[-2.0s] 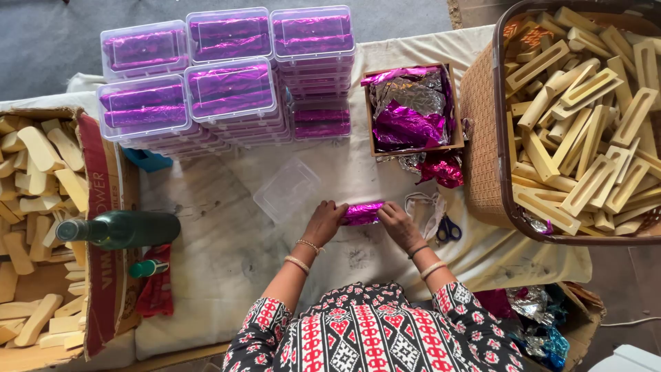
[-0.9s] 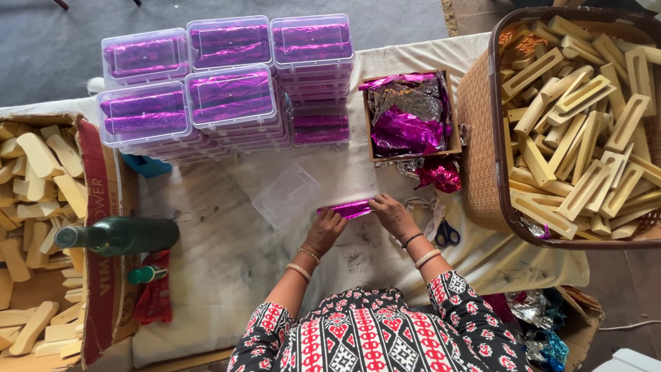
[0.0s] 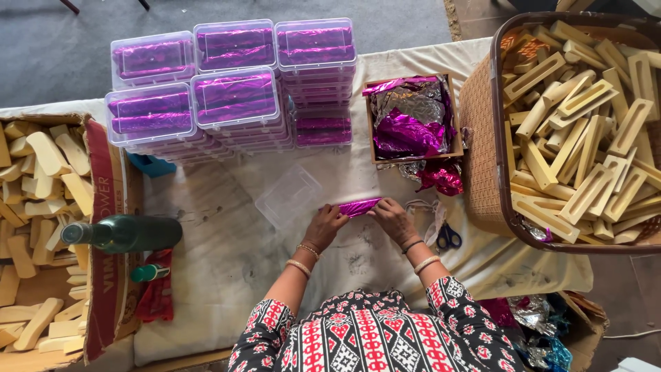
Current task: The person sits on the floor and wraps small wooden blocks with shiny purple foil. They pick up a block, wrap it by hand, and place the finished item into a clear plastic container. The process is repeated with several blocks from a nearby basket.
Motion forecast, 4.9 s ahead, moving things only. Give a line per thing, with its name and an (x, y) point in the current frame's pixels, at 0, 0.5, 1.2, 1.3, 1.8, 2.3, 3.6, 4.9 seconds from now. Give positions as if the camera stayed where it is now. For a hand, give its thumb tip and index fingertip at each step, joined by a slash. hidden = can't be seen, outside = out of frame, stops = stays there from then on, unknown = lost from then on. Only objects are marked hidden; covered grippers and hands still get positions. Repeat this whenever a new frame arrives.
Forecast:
purple foil-wrapped block: (357, 208) (353, 209) (353, 207) (353, 207) (350, 207) (345, 213) (301, 202) (260, 220)
clear plastic container: (289, 197) (289, 197) (289, 197) (289, 197) (289, 197) (289, 197) (286, 196) (298, 209)
left hand: (339, 221)/(342, 219) (334, 227)/(339, 217) (333, 221)/(334, 206) (333, 221)/(334, 207) (328, 222)/(335, 207) (329, 221)/(335, 207) (277, 216)/(273, 203) (270, 221)/(277, 206)
right hand: (368, 213)/(373, 210) (372, 209)/(370, 198) (372, 212)/(367, 201) (375, 213)/(367, 201) (362, 214)/(362, 198) (368, 217)/(364, 205) (360, 199)/(355, 185) (321, 201)/(312, 194)

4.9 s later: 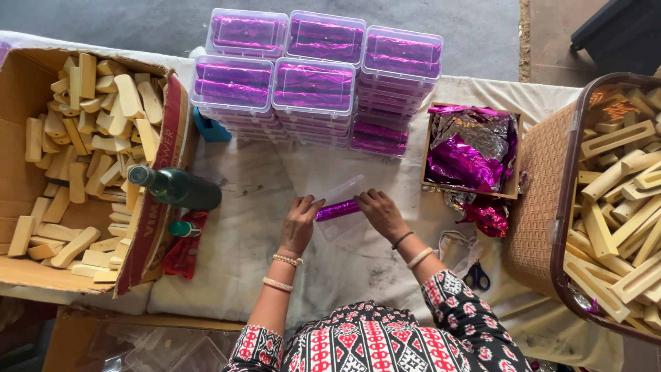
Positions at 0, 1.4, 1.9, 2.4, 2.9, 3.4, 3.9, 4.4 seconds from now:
purple foil-wrapped block: (340, 210) (343, 206) (345, 204) (345, 198) (344, 195) (329, 191) stops
clear plastic container: (342, 208) (335, 204) (335, 201) (338, 203) (338, 202) (341, 208) (292, 189) (288, 195)
left hand: (311, 213)/(322, 200) (320, 217)/(325, 204) (321, 216)/(323, 203) (322, 216)/(324, 205) (322, 216)/(324, 207) (346, 241)/(338, 228) (295, 218)/(294, 215) (393, 235)/(400, 230)
right hand: (364, 207)/(356, 197) (355, 218)/(352, 195) (362, 206)/(360, 192) (362, 199)/(366, 183) (360, 205)/(364, 199) (371, 210)/(375, 202) (401, 249)/(402, 237) (410, 256)/(413, 244)

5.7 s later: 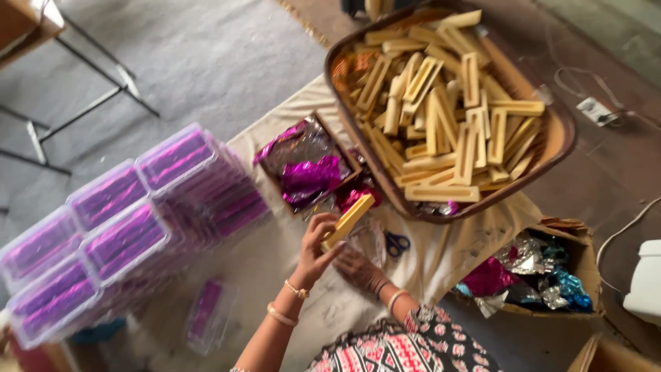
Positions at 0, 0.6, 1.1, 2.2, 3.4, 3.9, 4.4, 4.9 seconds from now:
grooved wooden block: (348, 221) (299, 284) (293, 292) (280, 289) (293, 288) (302, 256) (309, 258) (307, 260)
white cloth rag: (369, 243) (358, 240) (298, 290) (313, 257) (331, 280) (346, 273) stops
left hand: (345, 244)/(337, 233) (293, 303)/(283, 290) (297, 298)/(291, 286) (276, 300)/(266, 291) (280, 301)/(275, 288) (299, 272)/(290, 265) (313, 284)/(298, 264) (314, 292)/(298, 267)
right hand: (340, 270)/(334, 262) (362, 237)/(359, 225) (311, 291)/(299, 286) (320, 265)/(315, 256) (323, 271)/(330, 286) (351, 285)/(347, 272) stops

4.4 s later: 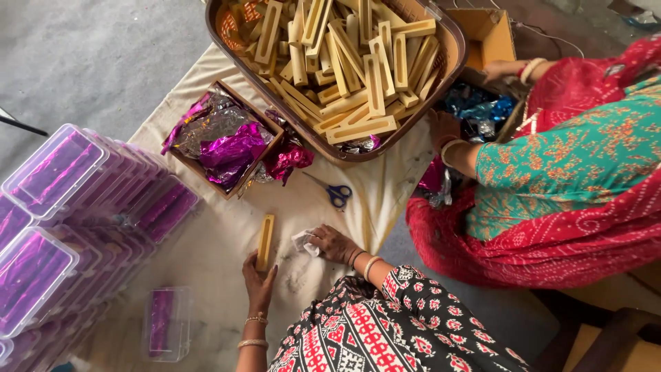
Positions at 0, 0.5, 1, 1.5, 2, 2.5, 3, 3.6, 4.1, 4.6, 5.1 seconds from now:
grooved wooden block: (345, 104) (345, 104) (345, 104) (345, 104) (345, 104) (347, 107) (344, 99) (277, 250) (282, 192) (345, 107) (349, 114)
white cloth rag: (306, 243) (305, 246) (304, 248) (307, 251) (329, 237) (338, 237) (339, 234) (290, 247) (342, 222) (343, 227) (347, 227)
left hand: (277, 266)/(256, 251) (279, 274)/(256, 255) (280, 279)/(257, 260) (280, 281)/(263, 263) (281, 211)/(276, 204) (332, 119)/(330, 111) (330, 113)/(328, 101) (283, 253)/(273, 250) (270, 205)/(261, 202) (341, 99)/(330, 91) (334, 85)/(331, 72)
right hand: (313, 251)/(308, 239) (312, 253)/(308, 243) (313, 257)/(307, 241) (315, 253)/(302, 241) (336, 238)/(331, 231) (344, 240)/(338, 229) (343, 236)/(340, 226) (286, 254)/(280, 244) (343, 226)/(341, 216) (347, 231)/(343, 221) (348, 230)/(343, 220)

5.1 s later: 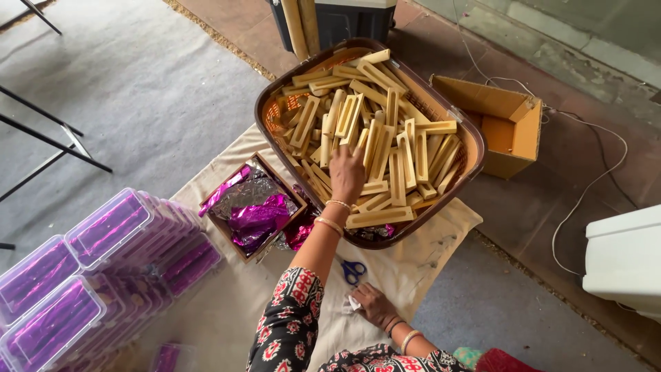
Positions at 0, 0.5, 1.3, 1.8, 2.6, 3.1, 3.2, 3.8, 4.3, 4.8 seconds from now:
grooved wooden block: (276, 301) (276, 301) (276, 301) (276, 301) (276, 301) (277, 313) (277, 314) (279, 322) (278, 322) (282, 318)
grooved wooden block: (370, 147) (369, 146) (278, 303) (277, 360) (271, 328) (269, 317) (269, 318) (271, 323) (271, 323) (278, 317)
white cloth rag: (352, 303) (353, 302) (346, 291) (292, 352) (325, 297) (336, 295) stops
left hand: (357, 164)/(356, 153) (368, 180)/(366, 170) (256, 316)/(259, 307) (261, 365)/(267, 359) (253, 351)/(257, 349) (266, 334)/(255, 337) (271, 341)/(257, 336) (265, 347)/(252, 334) (268, 343)/(255, 334) (266, 332)/(257, 330)
right hand: (353, 306)/(350, 294) (357, 307)/(353, 295) (345, 296)/(347, 288) (294, 355)/(290, 345) (319, 299)/(324, 290) (293, 316)/(287, 292) (287, 306)/(280, 283) (290, 317)/(281, 299) (290, 316)/(280, 303) (293, 309)/(292, 297)

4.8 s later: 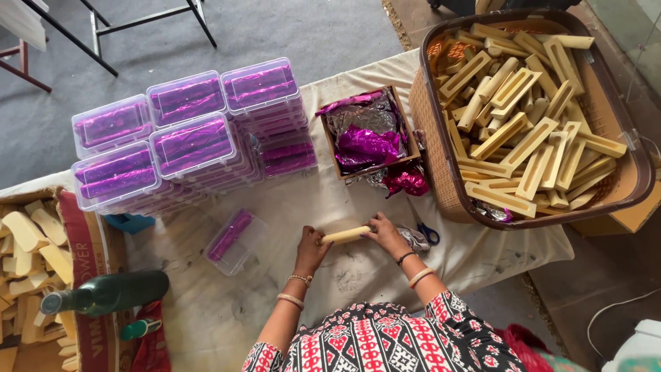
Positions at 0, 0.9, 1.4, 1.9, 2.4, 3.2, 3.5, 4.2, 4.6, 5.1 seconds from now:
purple and silver foil sheet: hidden hidden hidden (368, 161) (368, 162) (370, 158) (367, 167) (346, 196) (332, 219) (299, 237)
purple and silver foil sheet: (369, 147) (369, 145) (371, 133) (368, 133) (368, 134) (370, 130) (365, 136) (365, 137) (370, 147) (370, 147)
left hand: (332, 242)/(323, 237) (351, 164)/(349, 152) (355, 156)/(364, 135) (350, 155)/(345, 133) (355, 151)/(351, 145) (358, 149)/(358, 145) (357, 160)/(358, 156) (322, 199)/(323, 193) (314, 236)/(316, 222) (301, 235)/(306, 233)
right hand: (361, 234)/(363, 224) (384, 142)/(390, 130) (382, 143)/(387, 130) (377, 162)/(380, 141) (377, 161)/(381, 141) (375, 156)/(382, 136) (379, 153)/(384, 132) (377, 144)/(378, 136) (356, 241)/(360, 221) (362, 245)/(355, 230)

